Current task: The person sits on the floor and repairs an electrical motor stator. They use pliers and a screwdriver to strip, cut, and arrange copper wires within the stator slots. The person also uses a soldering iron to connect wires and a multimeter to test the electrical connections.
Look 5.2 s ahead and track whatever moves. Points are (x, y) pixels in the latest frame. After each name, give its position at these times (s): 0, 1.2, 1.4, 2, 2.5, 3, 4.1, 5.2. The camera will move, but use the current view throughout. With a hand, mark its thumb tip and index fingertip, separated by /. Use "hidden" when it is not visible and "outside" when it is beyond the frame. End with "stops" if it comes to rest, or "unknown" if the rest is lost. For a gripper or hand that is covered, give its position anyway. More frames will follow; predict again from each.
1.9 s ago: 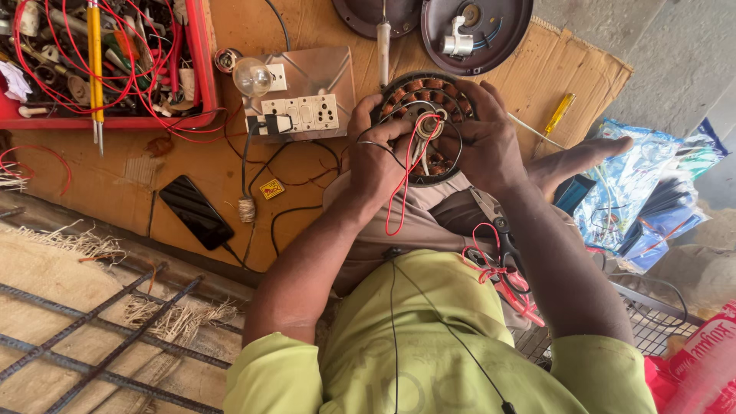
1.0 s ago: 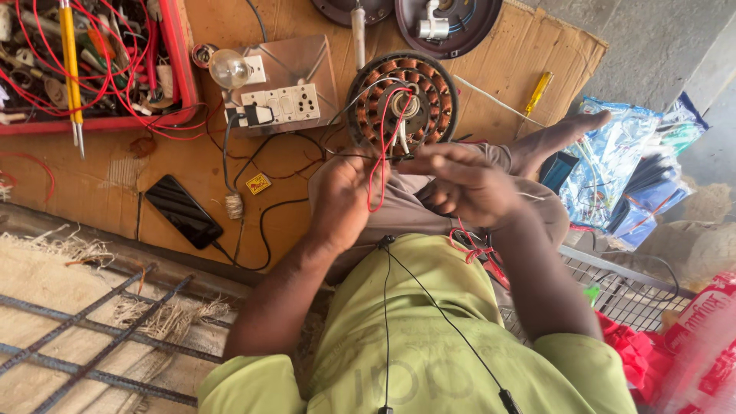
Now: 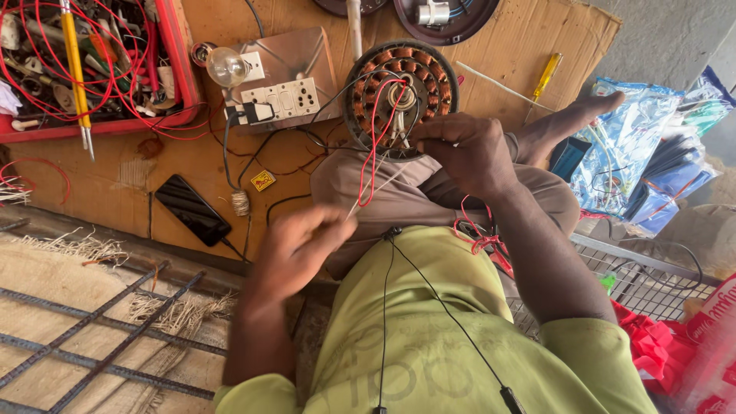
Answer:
thin beige string: (382, 186) (356, 195) (376, 177) hidden hidden hidden (425, 150) (447, 128)
left hand: (345, 228)/(348, 223) (326, 250)/(335, 237) (370, 232)/(378, 219) (455, 88)/(450, 95) (466, 146)/(457, 138) (521, 170)/(516, 175) (451, 180)/(444, 119) (427, 134)/(425, 109)
right hand: (424, 145)/(417, 131) (386, 165)/(400, 159) (392, 163)/(395, 158) (430, 125)/(419, 125) (457, 211)/(447, 201) (450, 183)/(442, 182) (459, 142)/(451, 124) (486, 120)/(475, 116)

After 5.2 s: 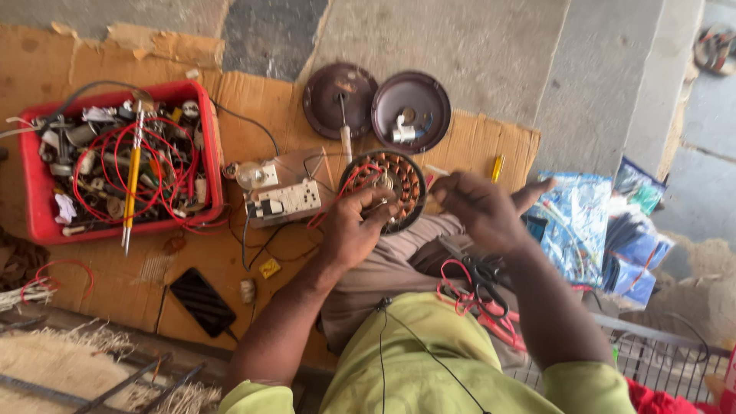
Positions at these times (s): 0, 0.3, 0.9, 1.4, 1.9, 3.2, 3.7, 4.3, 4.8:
thin beige string: (412, 202) (395, 219) (413, 203) (398, 205) (397, 204) (389, 203) (393, 204) (397, 206) (384, 202)
left hand: (397, 208)/(395, 191) (400, 230)/(387, 199) (373, 195)/(367, 187) (374, 199)/(367, 186) (375, 198)/(368, 186) (372, 193)/(375, 183) (379, 199)/(378, 193) (375, 205)/(367, 184) (379, 213)/(382, 222)
right hand: (438, 194)/(431, 192) (407, 215)/(409, 207) (448, 171)/(446, 167) (417, 190)/(418, 185) (418, 197)/(417, 190) (405, 203)/(402, 193) (400, 198)/(399, 190) (407, 191)/(404, 176) (388, 221)/(386, 201)

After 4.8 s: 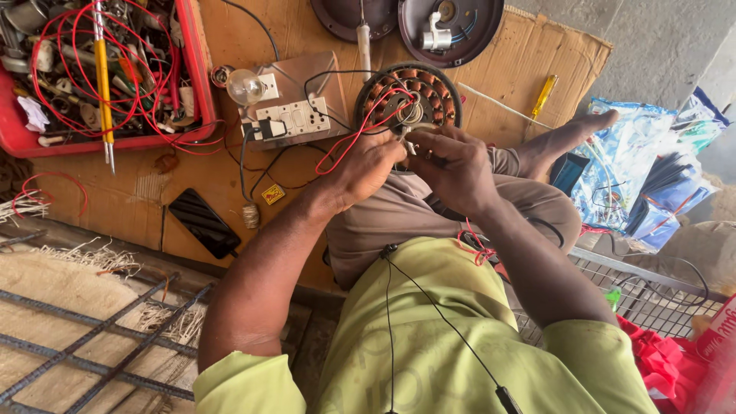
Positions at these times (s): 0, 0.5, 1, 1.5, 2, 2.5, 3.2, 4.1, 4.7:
thin beige string: (408, 138) (415, 139) (411, 138) (404, 142) (405, 138) (403, 137) hidden hidden (402, 181)
left hand: (401, 151)/(403, 162) (384, 134)/(389, 117) (349, 133)/(345, 121) (327, 152)/(318, 144) (336, 135)/(331, 136) (320, 127)/(313, 127) (326, 131)/(319, 120) (372, 182)/(374, 176) (371, 186)/(377, 175)
right hand: (411, 162)/(412, 138) (461, 156)/(457, 147) (494, 159)/(490, 155) (520, 154)/(507, 158) (484, 139)/(475, 149) (496, 135)/(492, 149) (510, 148)/(502, 152) (420, 203)/(419, 192) (419, 194)/(416, 190)

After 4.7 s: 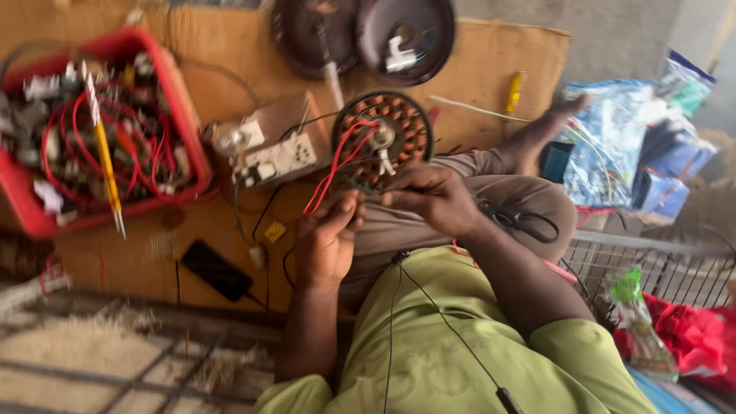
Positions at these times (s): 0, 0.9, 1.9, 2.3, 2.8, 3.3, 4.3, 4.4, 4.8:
thin beige string: (371, 193) (359, 168) (364, 152) (347, 184) (357, 192) (370, 155) (396, 176) (394, 171) (393, 180)
left hand: (345, 204)/(349, 193) (312, 201)/(307, 189) (343, 173)/(314, 149) (333, 233)/(333, 224) (344, 229)/(346, 221) (357, 151)/(355, 136) (396, 184)/(386, 165) (397, 188)/(388, 173) (403, 198)/(398, 187)
right hand: (388, 201)/(386, 198) (401, 148)/(401, 141) (398, 142)/(395, 129) (387, 171)/(381, 162) (381, 213)/(378, 204) (383, 149)/(386, 138) (420, 173)/(417, 168) (416, 165)/(415, 160) (404, 153)/(399, 147)

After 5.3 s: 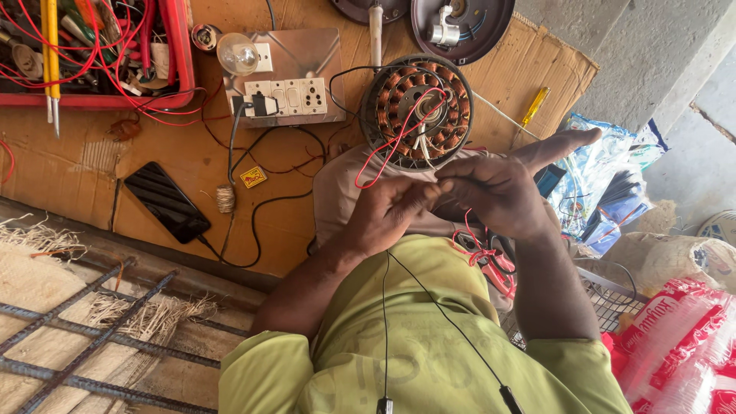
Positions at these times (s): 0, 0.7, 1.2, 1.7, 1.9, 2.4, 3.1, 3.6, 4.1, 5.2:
copper-wound motor stator with lead wires: (421, 109) (421, 109) (427, 108) (428, 108) (428, 108) (421, 116) (442, 153) (431, 129) (441, 124) (430, 125)
thin beige string: (431, 166) (426, 161) (399, 154) (395, 157) (394, 157) hidden hidden hidden hidden hidden
left hand: (435, 194)/(437, 186) (383, 168)/(388, 160) (361, 166)/(365, 166) (364, 167)/(366, 169) (363, 167)/(365, 167) (359, 167)/(363, 165) (417, 180)/(428, 130) (417, 151)/(414, 106) (425, 157)/(421, 110) (419, 150)/(414, 106)
right hand: (449, 187)/(442, 181) (452, 159)/(457, 155) (441, 134)/(448, 133) (421, 127)/(442, 126) (423, 149)/(454, 116) (440, 114)/(442, 92) (444, 74)/(436, 98) (538, 77)/(535, 66) (461, 143)/(456, 137) (426, 156)/(435, 137)

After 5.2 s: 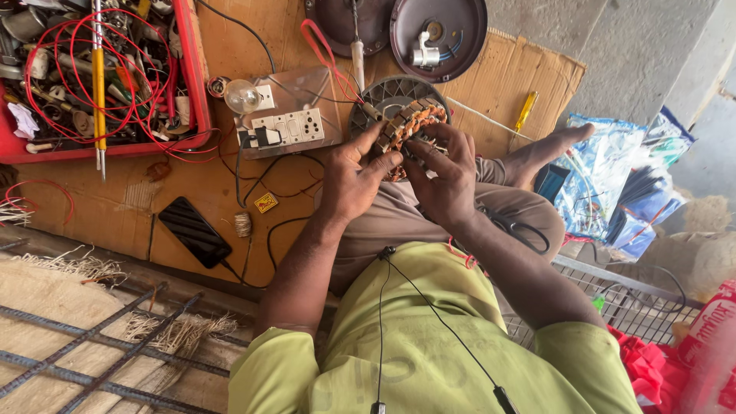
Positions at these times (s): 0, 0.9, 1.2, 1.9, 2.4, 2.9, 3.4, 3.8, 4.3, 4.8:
yellow-handled screwdriver: (524, 113) (524, 113) (524, 113) (524, 113) (524, 113) (524, 113) (524, 113) (540, 88) (503, 96) (471, 113)
right hand: (408, 161)/(409, 143) (420, 152)/(424, 138) (407, 140)/(409, 129) (422, 141)/(421, 130) (416, 136)/(413, 122) (450, 118)/(443, 115) (538, 110)/(544, 109) (528, 96)/(537, 89) (511, 120)/(514, 98) (474, 123)/(473, 105)

